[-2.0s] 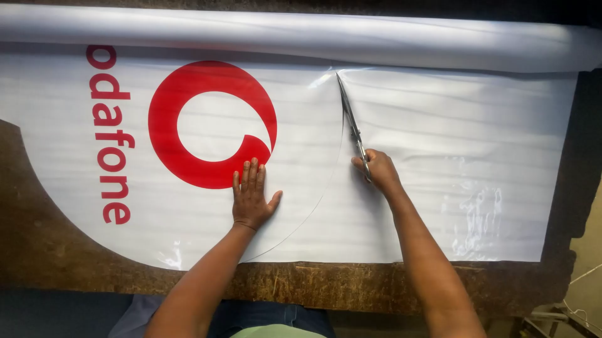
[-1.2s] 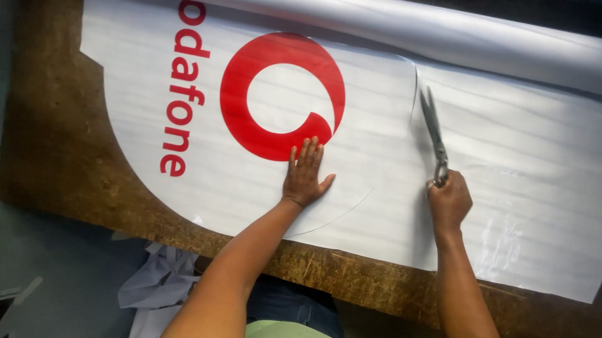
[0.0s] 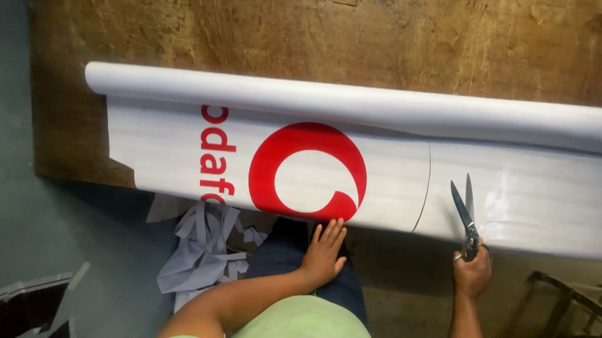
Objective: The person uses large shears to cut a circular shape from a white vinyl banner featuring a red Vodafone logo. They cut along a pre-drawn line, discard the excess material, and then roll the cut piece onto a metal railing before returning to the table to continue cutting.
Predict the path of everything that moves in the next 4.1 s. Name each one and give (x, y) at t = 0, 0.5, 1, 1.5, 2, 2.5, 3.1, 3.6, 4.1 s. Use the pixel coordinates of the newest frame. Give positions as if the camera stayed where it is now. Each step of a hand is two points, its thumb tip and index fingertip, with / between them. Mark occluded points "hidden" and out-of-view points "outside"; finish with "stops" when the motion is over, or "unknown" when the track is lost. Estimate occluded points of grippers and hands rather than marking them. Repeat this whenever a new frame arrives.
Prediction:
large metal shears: (470, 228) (489, 177) (478, 175) (480, 171) (483, 170) (478, 170) (481, 172) (471, 228) (438, 217)
white vinyl banner with red Vodafone logo: (343, 169) (334, 148) stops
roll of white vinyl: (357, 105) (362, 127) (381, 76) (400, 21) outside (524, 36) outside stops
left hand: (344, 258)/(345, 228) (353, 165)/(371, 157) unknown
right hand: (458, 254)/(480, 242) (461, 195)/(482, 192) (456, 189)/(482, 186) (460, 189)/(481, 184) (463, 187)/(480, 183) (461, 188)/(483, 181) (461, 192)/(481, 188) (471, 261)/(484, 261) (439, 244)/(438, 247)

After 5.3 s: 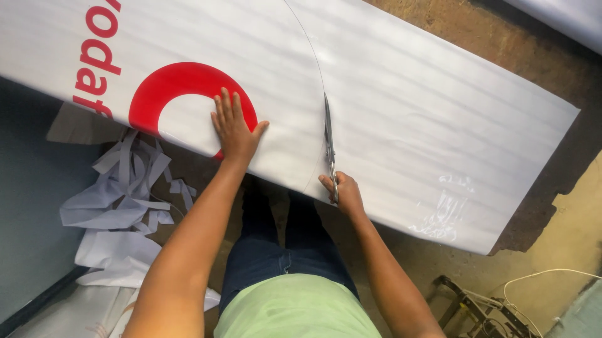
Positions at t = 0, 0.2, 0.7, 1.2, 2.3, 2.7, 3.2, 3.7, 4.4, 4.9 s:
large metal shears: (330, 151) (332, 141) (335, 138) (335, 122) (334, 88) (334, 81) (332, 67) (329, 52) (319, 28) (317, 19)
left hand: (267, 122)/(236, 93) (279, 126)/(234, 87) stops
right hand: (319, 176)/(329, 188) (319, 165)/(330, 178) (325, 163)/(337, 175) (327, 149)/(340, 160) (329, 117)/(343, 127) (332, 110)/(346, 118) (331, 98)/(346, 105) (332, 83)/(347, 90) (325, 61)/(343, 65) (328, 52)/(342, 55)

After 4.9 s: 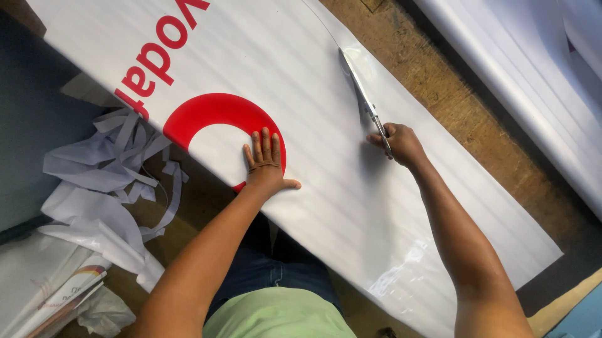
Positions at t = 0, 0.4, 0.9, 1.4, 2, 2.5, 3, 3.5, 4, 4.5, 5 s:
large metal shears: (370, 107) (364, 90) (362, 79) (362, 79) (356, 84) (359, 91) (361, 84) (355, 66) (356, 63) (352, 45) (342, 31)
left hand: (301, 187)/(275, 135) (300, 186)/(275, 134) (301, 186)/(275, 135) (299, 186)/(274, 135) (264, 135)/(253, 94) outside outside outside stops
right hand: (369, 139)/(381, 145) (367, 123)/(379, 129) (364, 110)/(377, 116) (366, 111)/(376, 114) (360, 113)/(369, 115) (363, 117)/(368, 118) (366, 112)/(375, 115) (361, 90)/(372, 91) (364, 89)/(374, 90) (360, 71)/(373, 70) (351, 53)/(364, 53)

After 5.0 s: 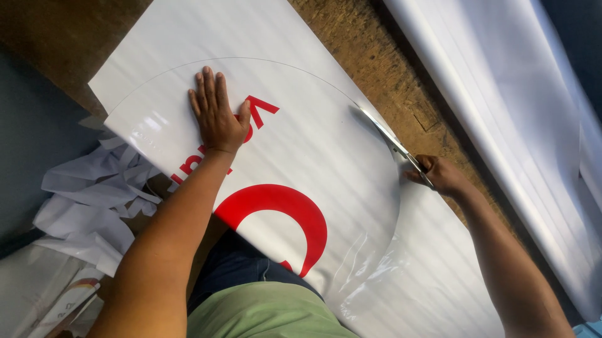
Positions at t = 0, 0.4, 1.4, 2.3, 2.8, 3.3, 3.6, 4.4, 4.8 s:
large metal shears: (399, 149) (398, 146) (395, 137) (389, 124) (383, 115) (383, 117) (414, 185) (338, 234) (287, 250)
left hand: (246, 100)/(221, 74) (247, 100)/(220, 74) (247, 100)/(220, 74) (245, 96)/(215, 71) (247, 100)/(219, 74) (244, 98)/(215, 73) (242, 100)/(211, 75) (200, 124)/(190, 93) (162, 161)/(161, 123)
right hand: (405, 174)/(417, 175) (407, 174)/(419, 175) (404, 167)/(418, 166) (405, 152)/(418, 150) (398, 143)/(409, 140) (404, 144)/(414, 143) (417, 219)/(429, 221) (310, 240)/(324, 254) (256, 263)/(257, 272)

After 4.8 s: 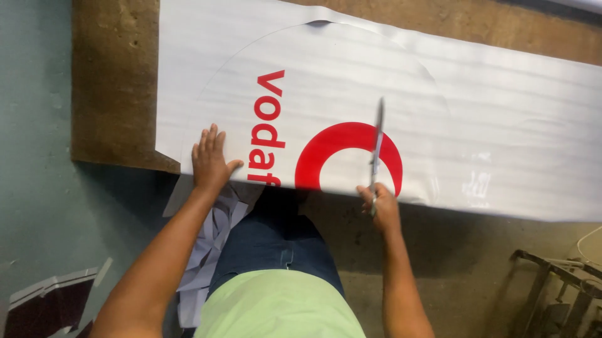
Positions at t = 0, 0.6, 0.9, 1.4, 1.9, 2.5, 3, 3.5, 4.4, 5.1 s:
large metal shears: (375, 160) (281, 207) (273, 205) (239, 203) (164, 182) (161, 174) (157, 160) (155, 159) (144, 149) (152, 139)
white vinyl banner with red Vodafone logo: (376, 127) (376, 127) (374, 126) (351, 143) (349, 146) (340, 143) (343, 141) (336, 140) (330, 138) (312, 148)
left hand: (241, 163)/(223, 134) (176, 126)/(149, 113) (176, 108)/(162, 105) (179, 106)/(175, 108) (179, 110)/(174, 111) (172, 108)/(170, 109) (169, 109)/(167, 111) (168, 108)/(164, 109) (165, 107)/(162, 108) (210, 63)/(222, 36)
right hand: (359, 186)/(365, 195) (270, 235)/(279, 242) (257, 227)/(263, 237) (219, 223)/(223, 235) (147, 206)/(150, 217) (139, 198)/(142, 203) (133, 175)/(135, 187) (128, 173)/(131, 188) (121, 148)/(123, 167) (120, 152)/(125, 165)

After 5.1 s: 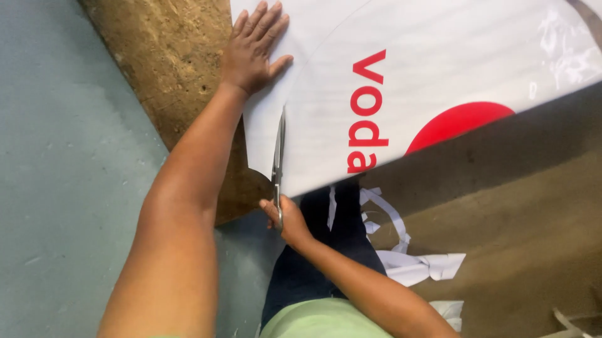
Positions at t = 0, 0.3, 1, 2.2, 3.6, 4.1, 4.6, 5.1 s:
large metal shears: (277, 173) (325, 206) (433, 122) outside (533, 79) (526, 71) (526, 68) (521, 58)
white vinyl banner with red Vodafone logo: (447, 84) (462, 72) (371, 86) (384, 111) (372, 117) stops
left hand: (291, 57)/(287, 15) (295, 51)/(293, 8) outside (381, 124)/(358, 108) (373, 122)/(347, 117) (363, 113)/(343, 116) (359, 108)/(331, 112) (358, 107)/(330, 110)
right hand: (262, 202)/(269, 211) (329, 237)/(337, 240) (419, 151)/(424, 160) outside (562, 104)/(589, 95) (552, 98)/(567, 92) (555, 92)/(577, 84) (549, 82)/(563, 76)

